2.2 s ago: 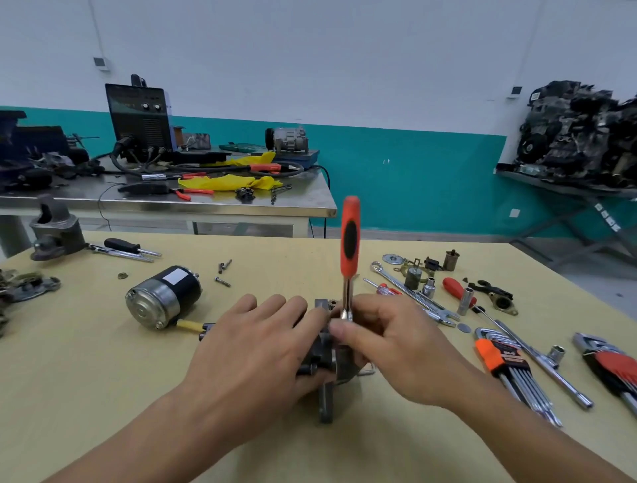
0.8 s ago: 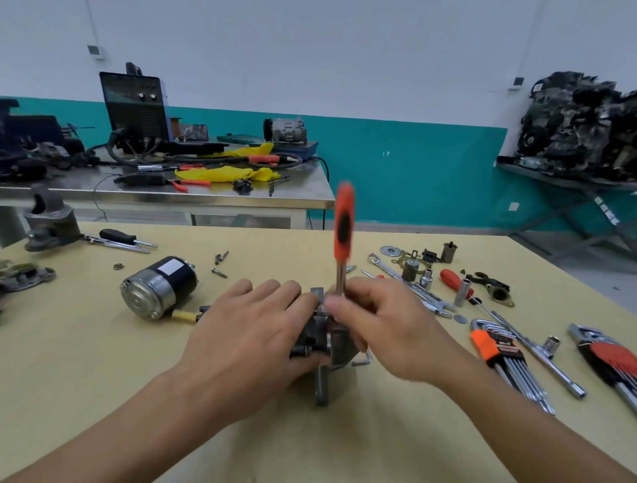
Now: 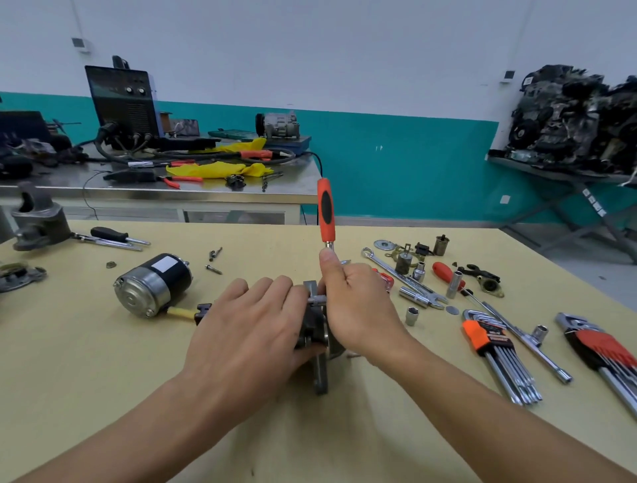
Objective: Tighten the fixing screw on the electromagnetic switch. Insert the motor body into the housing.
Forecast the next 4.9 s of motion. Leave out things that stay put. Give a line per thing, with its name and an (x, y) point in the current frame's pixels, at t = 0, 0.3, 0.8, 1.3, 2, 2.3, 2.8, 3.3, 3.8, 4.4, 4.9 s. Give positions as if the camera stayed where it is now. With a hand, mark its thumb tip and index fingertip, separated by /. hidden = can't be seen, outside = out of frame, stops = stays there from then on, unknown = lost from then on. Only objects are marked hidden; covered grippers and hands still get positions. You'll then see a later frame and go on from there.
ratchet wrench with red and black handle: (328, 242) (330, 283) (332, 246) (365, 241) (384, 313) (377, 324) stops
gray starter housing with solenoid switch: (313, 331) (312, 331) (309, 335) (315, 340) (308, 336) (305, 321) (353, 296) (339, 321) (348, 333) (338, 336) (348, 329)
black and silver motor body with yellow lead: (153, 285) (153, 285) (153, 285) (153, 285) (153, 285) (153, 285) (153, 285) (155, 280) (131, 252) (272, 260) (306, 265)
left hand: (316, 348)/(287, 316) (317, 362)/(290, 322) (330, 351)/(304, 300) (331, 352)/(321, 284) (266, 370)/(274, 305) (303, 321)/(294, 264) (261, 205)/(227, 168) (184, 299)/(138, 268) (156, 266)/(125, 247) (297, 256)/(306, 216) (304, 279)/(328, 239)
right hand: (321, 242)/(315, 299) (323, 265)/(317, 301) (331, 251)/(317, 299) (357, 240)/(349, 284) (386, 310)/(402, 326) (336, 322)/(344, 259) (346, 264)/(356, 246) (333, 299)/(338, 284) (334, 308)/(347, 291) (353, 288)/(339, 281) (367, 275)/(346, 278)

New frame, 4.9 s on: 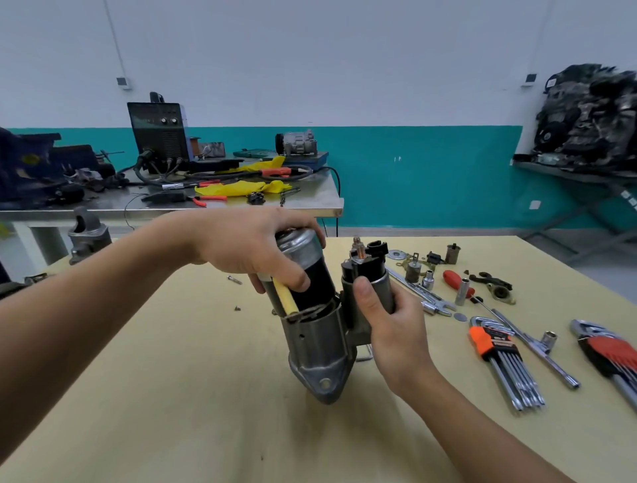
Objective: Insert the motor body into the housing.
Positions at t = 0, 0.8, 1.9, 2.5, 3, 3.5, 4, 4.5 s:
gray starter housing with solenoid switch: (341, 329) (354, 343) (257, 307) (257, 310) (262, 304) (264, 306) (261, 315) (265, 315)
black and silver motor body with yellow lead: (299, 272) (316, 285) (216, 258) (215, 258) (219, 254) (219, 252) (216, 253) (221, 252)
long steel through bolt: (297, 327) (297, 327) (297, 327) (309, 323) (241, 149) (169, 177) (180, 204) (193, 202)
left hand: (304, 285)/(327, 250) (348, 318)/(335, 276) (251, 279)/(244, 253) (260, 283)/(253, 250) (262, 281)/(256, 251) (263, 283)/(256, 251) (263, 309)/(259, 255) (270, 299)/(254, 259)
right hand: (355, 280)/(342, 284) (372, 288)/(357, 304) (328, 292)/(333, 299) (346, 291)/(345, 298) (309, 85)/(309, 70) (222, 144)/(216, 129) (217, 273)/(223, 185) (210, 256)/(226, 206)

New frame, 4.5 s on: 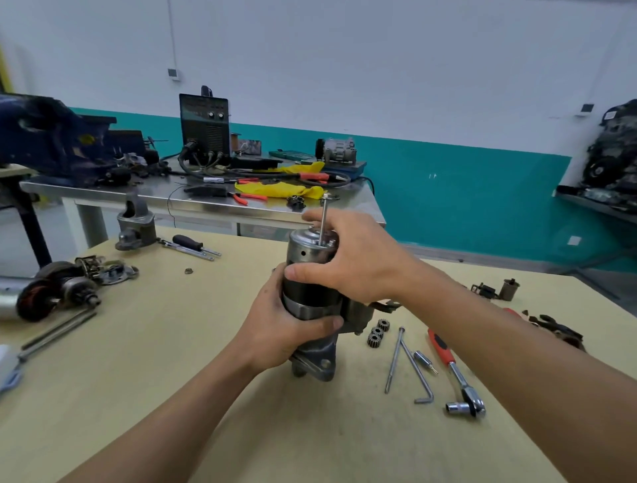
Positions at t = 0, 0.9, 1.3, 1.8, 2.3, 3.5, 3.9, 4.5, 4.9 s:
gray starter housing with solenoid switch: (326, 337) (329, 346) (343, 350) (337, 357) (323, 383) (327, 387) stops
black and silver motor body with yellow lead: (312, 271) (309, 276) (338, 285) (336, 288) (346, 317) stops
long steel through bolt: (323, 221) (324, 246) (360, 256) (357, 259) (389, 302) (393, 306) (389, 310) (391, 312) (389, 315)
left hand: (337, 321)/(317, 273) (327, 328)/(322, 285) (352, 337)/(342, 286) (348, 339)/(346, 294) (342, 366)/(344, 322) (349, 360)/(347, 315) (351, 360)/(348, 318) (356, 371)/(348, 316) (355, 367)/(349, 316)
right hand: (283, 268)/(298, 214) (277, 292)/(300, 240) (350, 208)/(327, 222) (342, 218)/(308, 229) (394, 267)/(348, 262) (387, 273)/(410, 313) (385, 285)/(406, 310) (381, 280)/(415, 322) (385, 288)/(411, 317)

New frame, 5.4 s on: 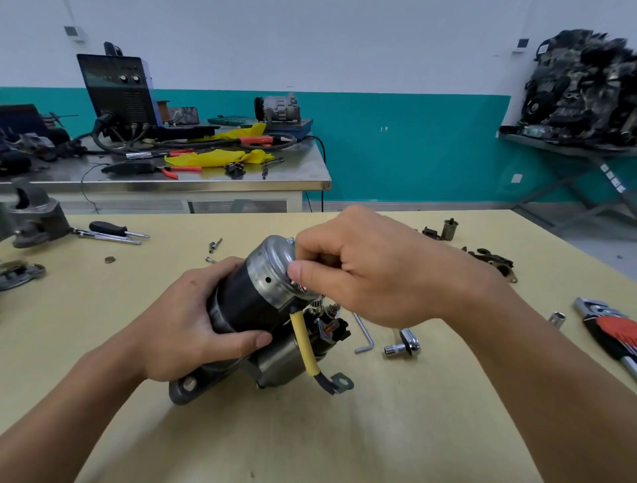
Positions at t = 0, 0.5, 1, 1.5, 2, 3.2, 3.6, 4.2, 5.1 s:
long steel through bolt: (298, 281) (293, 302) (295, 301) (296, 290) (297, 289) (297, 291) (296, 294) (293, 292) (296, 288)
long steel through bolt: (337, 310) (337, 310) (338, 293) (348, 181) (339, 190) (299, 246) (297, 246) (305, 247) (300, 251)
left hand: (269, 339)/(270, 282) (262, 348)/(276, 277) (260, 348)/(274, 285) (262, 344)/(271, 293) (262, 346)/(271, 296) (260, 348)/(268, 298) (261, 348)/(272, 293) (261, 352)/(270, 297) (267, 361)/(274, 247)
right hand: (287, 261)/(320, 286) (347, 264)/(361, 269) (345, 262)/(348, 265) (401, 135)/(405, 126) (396, 145)/(406, 131) (315, 238)/(311, 244) (304, 230)/(324, 245) (299, 219)/(355, 263) (301, 236)/(323, 258)

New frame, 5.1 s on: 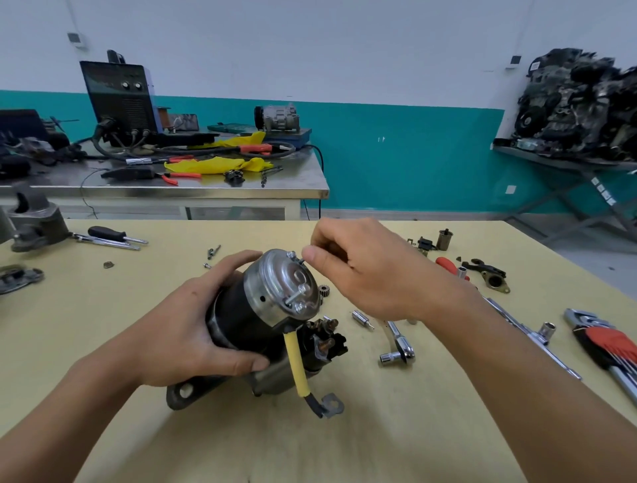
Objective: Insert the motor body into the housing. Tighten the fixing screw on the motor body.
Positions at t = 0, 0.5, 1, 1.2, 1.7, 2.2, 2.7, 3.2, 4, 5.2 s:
ratchet wrench with red and black handle: (392, 327) (392, 327) (392, 327) (392, 327) (392, 327) (392, 327) (392, 327) (385, 315) (377, 292) (373, 255)
gray starter housing with solenoid switch: (249, 378) (250, 376) (223, 312) (214, 291) (194, 325) (197, 312) (201, 325) (199, 326) (203, 326) (205, 326)
black and silver motor body with yellow lead: (265, 300) (268, 299) (294, 319) (300, 321) (301, 344) (304, 345) (311, 351) (312, 354) (317, 353) (323, 353)
long steel through bolt: (295, 296) (295, 293) (337, 337) (354, 340) (345, 372) (347, 374) (345, 372) stops
long steel through bolt: (301, 261) (303, 259) (320, 272) (336, 280) (341, 315) stops
left hand: (266, 367)/(274, 256) (273, 352)/(287, 270) (305, 354)/(283, 281) (306, 346)/(276, 280) (293, 372)/(267, 306) (329, 385)/(303, 307) (364, 332)/(348, 305) (352, 319)/(349, 307) (349, 318)/(342, 314) (355, 314)/(351, 307)
right hand: (301, 245)/(321, 267) (303, 237)/(324, 264) (314, 239)/(350, 295) (337, 250)/(371, 301) (340, 296)/(373, 327) (344, 294)/(366, 344) (425, 335)/(387, 326) (382, 342)/(365, 336) (395, 314)/(398, 284) (351, 277)/(326, 301)

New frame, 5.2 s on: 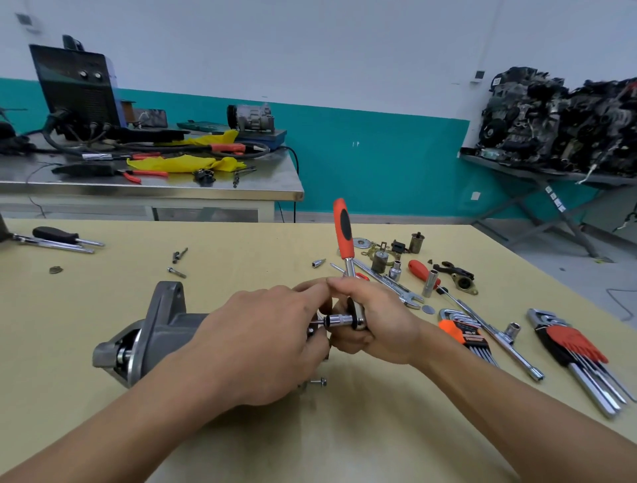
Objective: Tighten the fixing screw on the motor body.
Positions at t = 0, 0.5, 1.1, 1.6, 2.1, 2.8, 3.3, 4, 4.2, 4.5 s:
ratchet wrench with red and black handle: (348, 259) (354, 261) (353, 275) (366, 269) (354, 270) (356, 267) (363, 293) (333, 284) (351, 291) (331, 282)
long steel through bolt: (317, 381) (319, 381) (320, 381) (311, 378) (310, 379) (308, 377) stops
left hand: (330, 320)/(326, 313) (342, 323)/(343, 308) (346, 318)/(341, 316) (334, 314)/(320, 319) (337, 327)/(327, 312) (332, 316)/(314, 324) (334, 314)/(313, 325) (333, 314)/(317, 315) (332, 308)/(321, 318) (332, 316)/(321, 316)
right hand: (325, 281)/(300, 307) (332, 292)/(328, 312) (338, 274)/(333, 321) (348, 315)/(339, 309) (343, 299)/(336, 320) (340, 302)/(329, 307) (331, 317)/(324, 311) (326, 286)/(324, 326) (329, 322)/(320, 312) (326, 286)/(323, 323)

